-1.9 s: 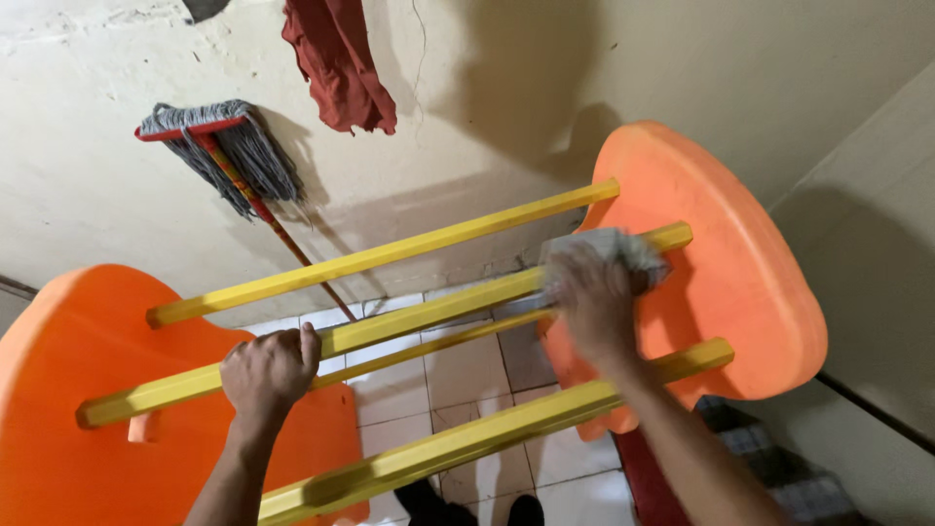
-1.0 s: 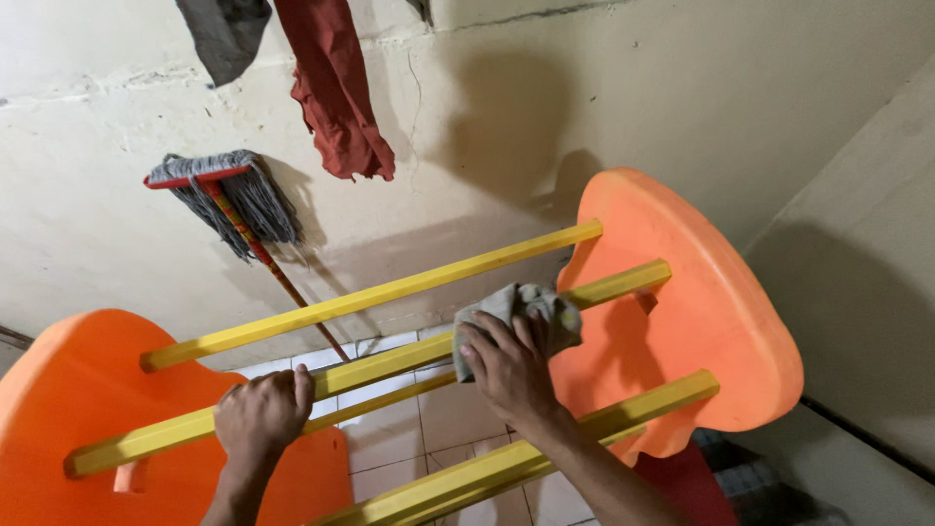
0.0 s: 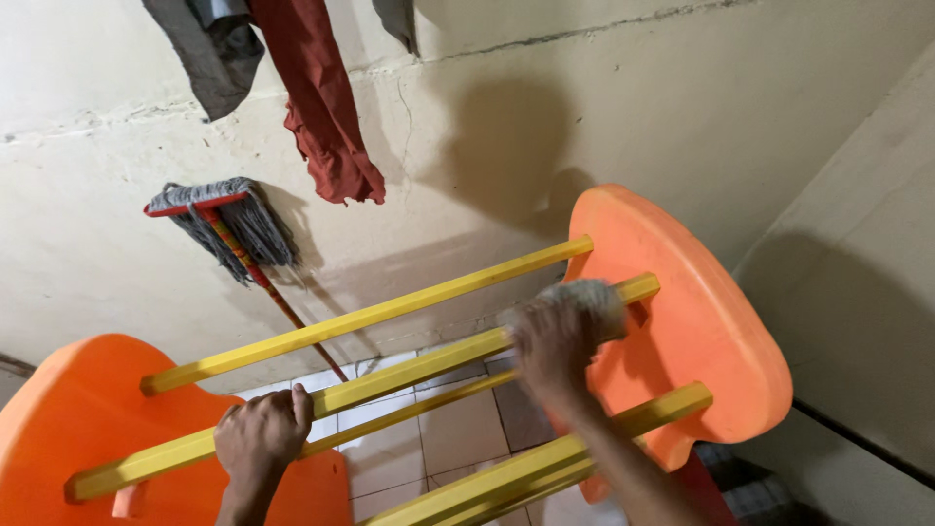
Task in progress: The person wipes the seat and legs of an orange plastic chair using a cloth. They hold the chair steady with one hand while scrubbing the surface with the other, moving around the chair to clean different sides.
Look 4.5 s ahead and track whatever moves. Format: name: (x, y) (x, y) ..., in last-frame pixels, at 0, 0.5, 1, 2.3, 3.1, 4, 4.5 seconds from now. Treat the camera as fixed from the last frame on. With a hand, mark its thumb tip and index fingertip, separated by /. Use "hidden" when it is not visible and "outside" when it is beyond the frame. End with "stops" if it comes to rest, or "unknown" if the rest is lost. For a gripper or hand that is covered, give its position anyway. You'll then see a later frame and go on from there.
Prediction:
orange plastic chair frame with yellow bars: (402, 380) (406, 380) (399, 386) (330, 397) (351, 401) (406, 399) (427, 392)
gray cleaning cloth: (570, 313) (585, 307) (531, 327) (282, 343) (453, 298) (505, 276) (557, 261)
left hand: (294, 382)/(288, 417) (292, 390)/(287, 421) (298, 396)/(289, 423) (119, 390)/(115, 361) (142, 397)/(134, 370) (271, 380)/(259, 345) (364, 352)/(331, 326)
right hand: (513, 328)/(519, 307) (534, 319)/(540, 299) (486, 360)/(483, 326) (264, 372)/(231, 346) (433, 325)/(419, 294) (479, 312)/(462, 283) (523, 287)/(512, 260)

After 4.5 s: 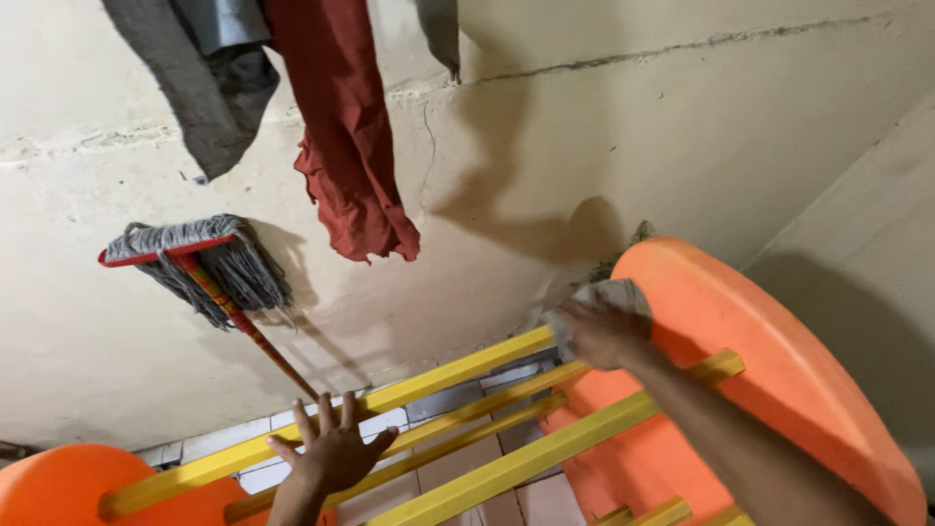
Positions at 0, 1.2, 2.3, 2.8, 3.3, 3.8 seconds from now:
orange plastic chair frame with yellow bars: (467, 470) (442, 477) (410, 506) outside outside outside
gray cleaning cloth: (600, 314) (593, 312) (461, 367) (385, 387) (286, 416) (248, 430)
left hand: (394, 430)/(348, 394) (395, 444)/(343, 395) (367, 446)/(329, 399) outside outside outside
right hand: (565, 344)/(548, 311) (546, 351)/(536, 326) (422, 394)/(399, 368) (335, 415)/(328, 387) (207, 455)/(208, 430) (176, 467)/(184, 449)

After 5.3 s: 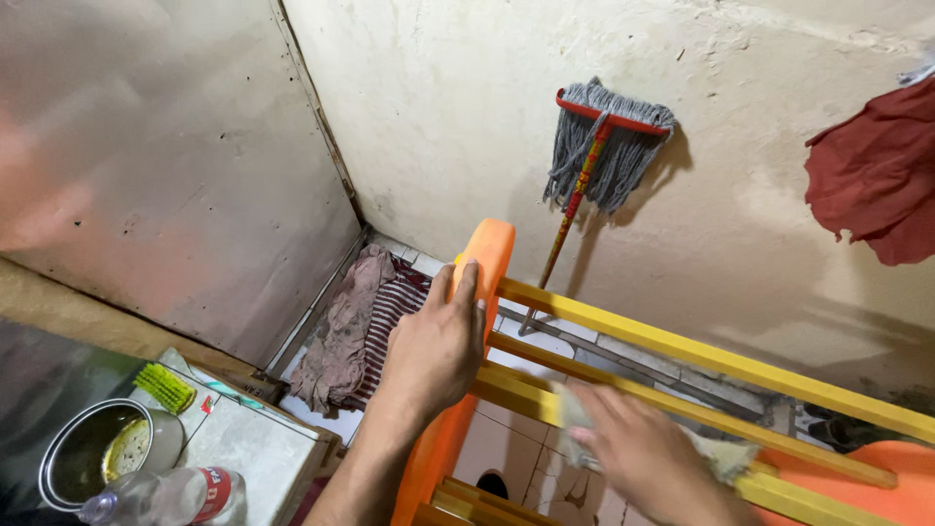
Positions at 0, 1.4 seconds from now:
orange plastic chair frame with yellow bars: (643, 424) (724, 516)
gray cleaning cloth: (650, 443) (773, 524)
left hand: (480, 306)/(469, 265) (516, 456)/(538, 398)
right hand: (584, 435)/(580, 393) (657, 507)/(668, 471)

